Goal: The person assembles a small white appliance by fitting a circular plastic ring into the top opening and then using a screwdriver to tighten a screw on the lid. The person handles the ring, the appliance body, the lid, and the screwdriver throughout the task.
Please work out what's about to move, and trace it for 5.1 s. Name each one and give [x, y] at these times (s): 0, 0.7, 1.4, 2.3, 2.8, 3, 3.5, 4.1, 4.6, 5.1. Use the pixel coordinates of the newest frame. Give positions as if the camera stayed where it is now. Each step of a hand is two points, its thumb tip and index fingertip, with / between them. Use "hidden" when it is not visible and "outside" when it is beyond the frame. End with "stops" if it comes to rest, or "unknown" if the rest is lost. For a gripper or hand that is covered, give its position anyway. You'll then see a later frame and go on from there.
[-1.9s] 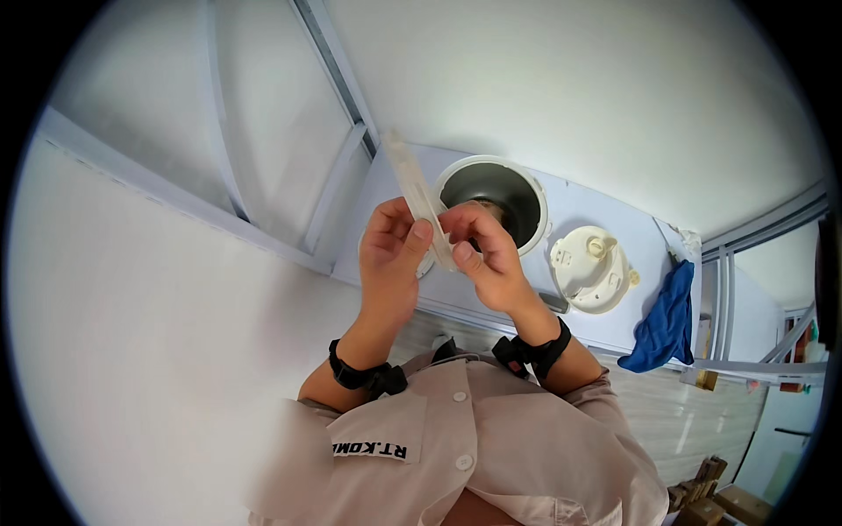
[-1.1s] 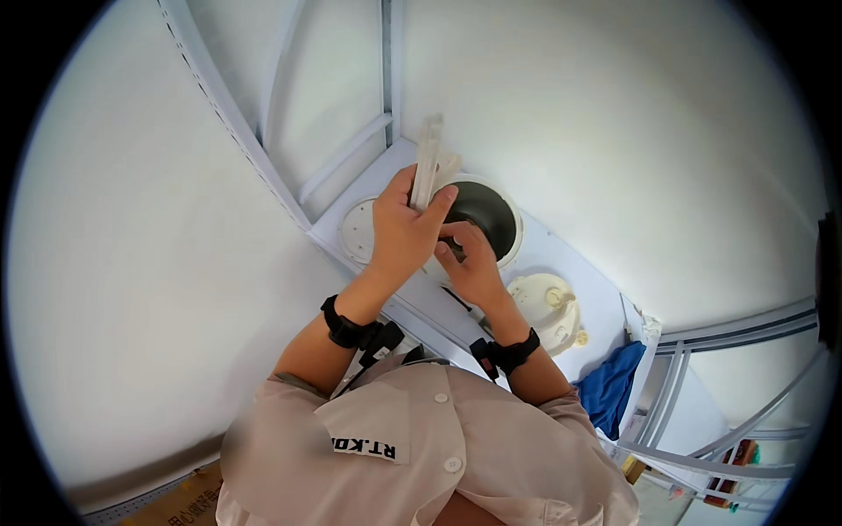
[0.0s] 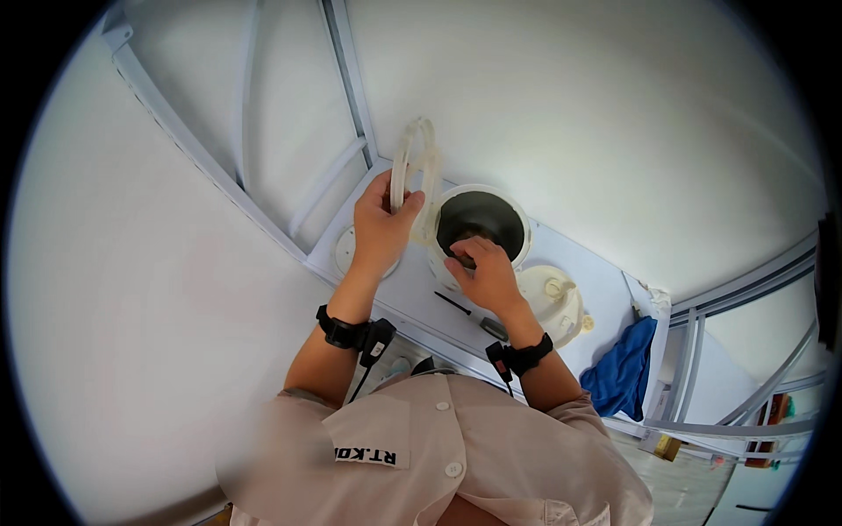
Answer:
translucent silicone sealing ring: [424, 181] [431, 181] [439, 182] [440, 181] [452, 183] [441, 183] [415, 186] [407, 200] [406, 203] [424, 217]
white plastic ring-shaped lid frame: [413, 175] [417, 174] [421, 174] [414, 175] [413, 174] [415, 172] [413, 173] [401, 195] [396, 202] [397, 202]
left hand: [420, 193]/[408, 171] [423, 211]/[416, 186] [431, 233]/[428, 193] [431, 222]/[426, 189] [429, 229]/[417, 187] [427, 230]/[416, 189] [417, 231]/[401, 184] [400, 193]/[398, 193] [425, 213]/[420, 200] [423, 214]/[423, 201]
right hand: [448, 265]/[453, 253] [424, 245]/[423, 232] [427, 242]/[431, 238] [432, 241]/[425, 234] [449, 217]/[451, 202] [438, 219]/[437, 200] [426, 223]/[429, 195] [429, 226]/[428, 196] [430, 219]/[431, 197] [431, 219]/[433, 205]

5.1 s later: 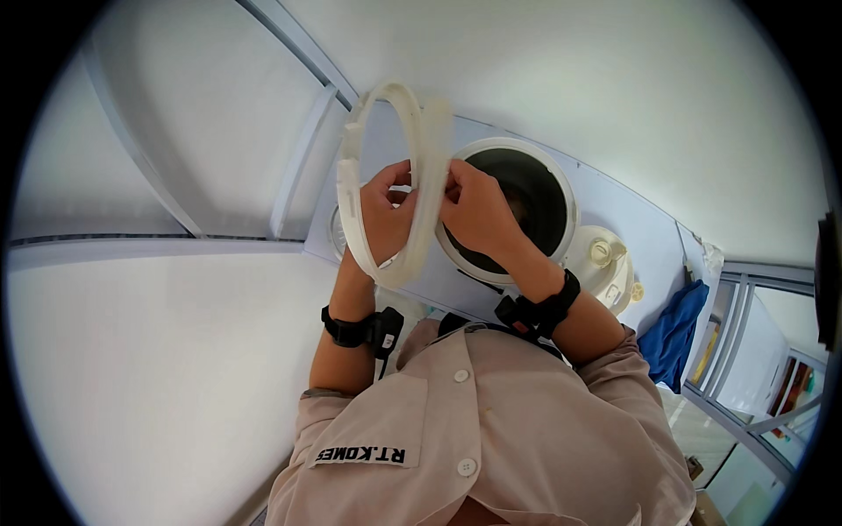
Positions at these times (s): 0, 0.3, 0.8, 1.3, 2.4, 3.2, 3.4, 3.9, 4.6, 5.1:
translucent silicone sealing ring: [424, 192] [500, 215] [501, 220] [501, 219] [465, 207] [485, 209] [484, 200] [482, 242] [502, 227] [501, 207]
left hand: [421, 193]/[418, 168] [422, 191]/[417, 165] [416, 187]/[409, 154] [417, 194]/[422, 176] [435, 219]/[432, 207] [427, 223]/[431, 199] [429, 219]/[435, 197] [415, 219]/[420, 198] [387, 288]/[362, 261] [409, 370]/[388, 327]
right hand: [432, 195]/[433, 170] [435, 193]/[434, 181] [433, 178]/[429, 187] [427, 185]/[426, 189] [445, 212]/[428, 168] [483, 184]/[476, 165] [495, 173]/[489, 157] [520, 244]/[518, 233] [533, 176]/[534, 172] [530, 144]/[534, 142]

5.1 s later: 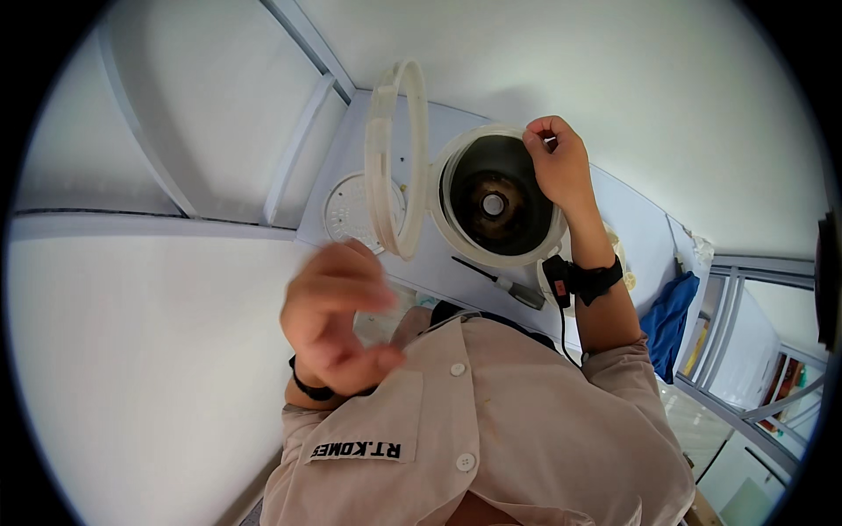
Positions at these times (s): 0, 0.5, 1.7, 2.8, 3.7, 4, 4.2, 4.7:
left hand: [413, 345]/[394, 296] [497, 275]/[508, 243] [469, 159]/[478, 141] [468, 154]/[476, 134] [480, 161]/[490, 135] [480, 154]/[491, 132] [483, 158]/[493, 135] [491, 180]/[497, 138]

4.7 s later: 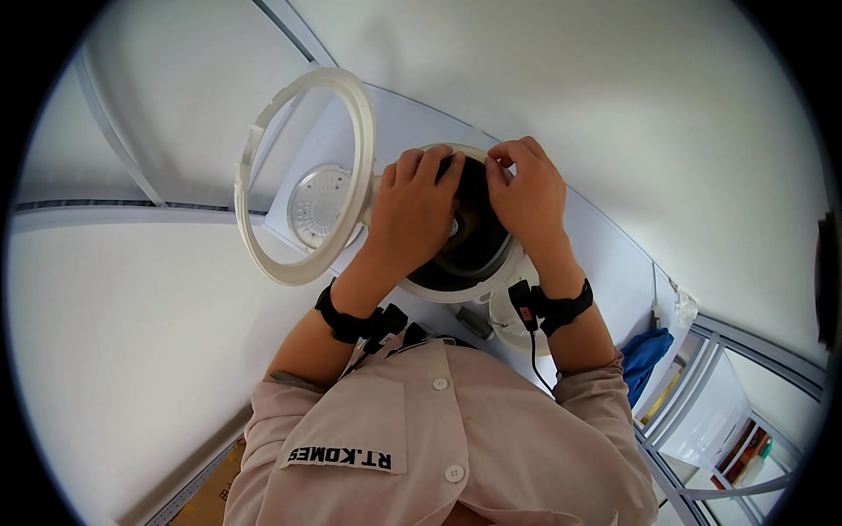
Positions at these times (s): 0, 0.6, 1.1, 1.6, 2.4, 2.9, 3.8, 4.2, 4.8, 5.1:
translucent silicone sealing ring: [462, 216] [462, 215] [462, 213] [464, 213] [467, 224] [469, 227] [480, 222] [496, 242] [475, 175] [466, 210]
left hand: [449, 201]/[461, 157] [451, 203]/[462, 151] [454, 196]/[469, 154] [458, 194]/[468, 153] [487, 214]/[519, 181] [483, 209]/[507, 181] [490, 192]/[488, 188] [487, 229]/[486, 223] [457, 252]/[459, 258] [430, 267]/[439, 268]
right hand: [493, 160]/[494, 160] [493, 168]/[492, 165] [506, 180]/[506, 175] [527, 202]/[523, 197] [519, 218]/[526, 202] [510, 238]/[527, 219] [525, 240]/[532, 233] [528, 262]/[539, 254] [525, 262]/[517, 264] [490, 285]/[478, 279]

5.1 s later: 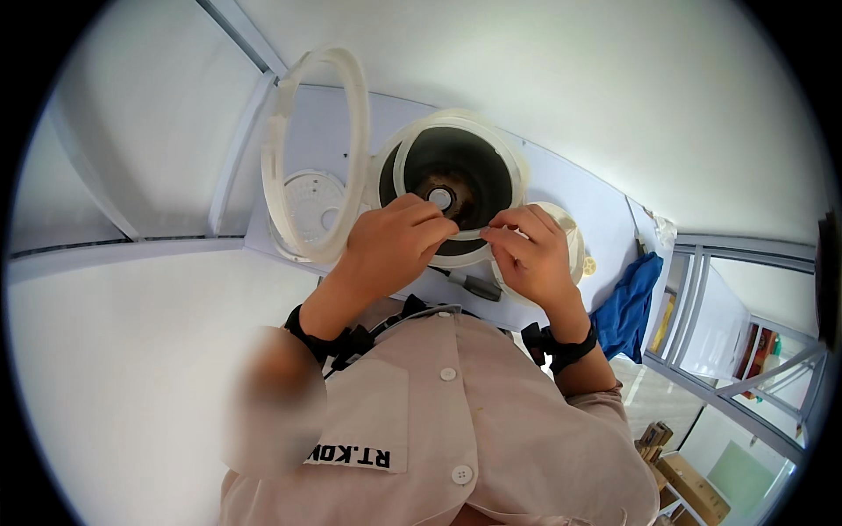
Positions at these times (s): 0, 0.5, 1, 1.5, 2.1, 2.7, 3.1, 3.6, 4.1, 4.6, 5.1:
translucent silicone sealing ring: [460, 174] [449, 187] [451, 206] [448, 207] [450, 208] [447, 209] [447, 209] [447, 215] stops
left hand: [438, 236]/[449, 233] [428, 250]/[435, 253] [429, 257]/[435, 253] [432, 257]/[435, 256] [435, 264]/[436, 258] [424, 267]/[432, 266] [415, 270]/[433, 262] [409, 268]/[424, 262] [413, 264]/[422, 259] [425, 265]/[431, 255] [411, 255]/[428, 248]
right hand: [498, 241]/[487, 235] [493, 251]/[484, 246] [519, 192]/[527, 184] [501, 207]/[507, 190] [505, 229]/[504, 217] [507, 246]/[495, 245] [497, 259]/[494, 254] [477, 262]/[481, 257] [471, 262]/[473, 257] [470, 259]/[462, 258] [470, 262]/[465, 261]

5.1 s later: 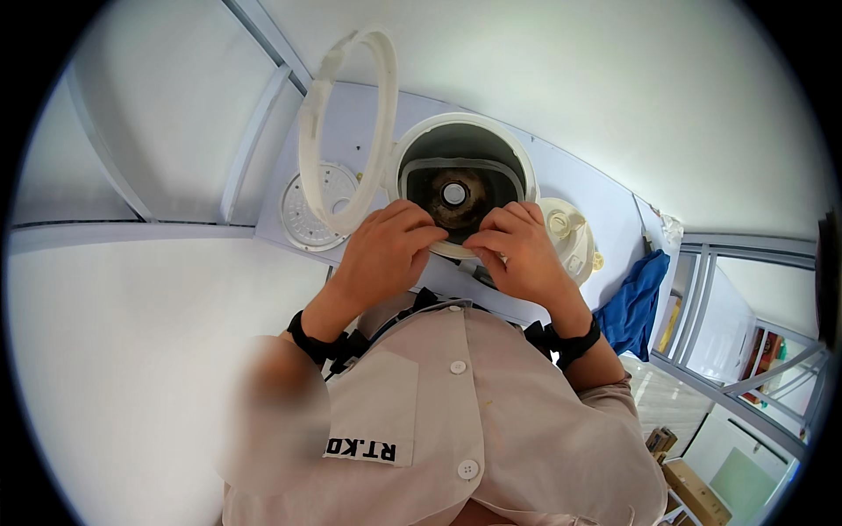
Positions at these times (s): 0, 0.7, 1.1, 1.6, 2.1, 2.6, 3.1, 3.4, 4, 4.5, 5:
translucent silicone sealing ring: [460, 204] [462, 186] stops
left hand: [422, 242]/[438, 236] [421, 241]/[419, 226] [422, 242]/[415, 221] [428, 243]/[420, 215] [425, 242]/[412, 208] [423, 239]/[410, 191] [424, 239]/[407, 190] [424, 238]/[409, 187] [426, 238]/[409, 183] [432, 237]/[408, 182] [431, 235]/[404, 178]
right hand: [480, 251]/[475, 249] [494, 231]/[501, 222] [516, 203]/[511, 185] [521, 204]/[517, 153] [519, 201]/[508, 150] [511, 201]/[515, 154] [512, 200]/[519, 147] [510, 198]/[521, 143] [481, 188]/[489, 146] [475, 184]/[486, 134] [476, 183]/[481, 138]

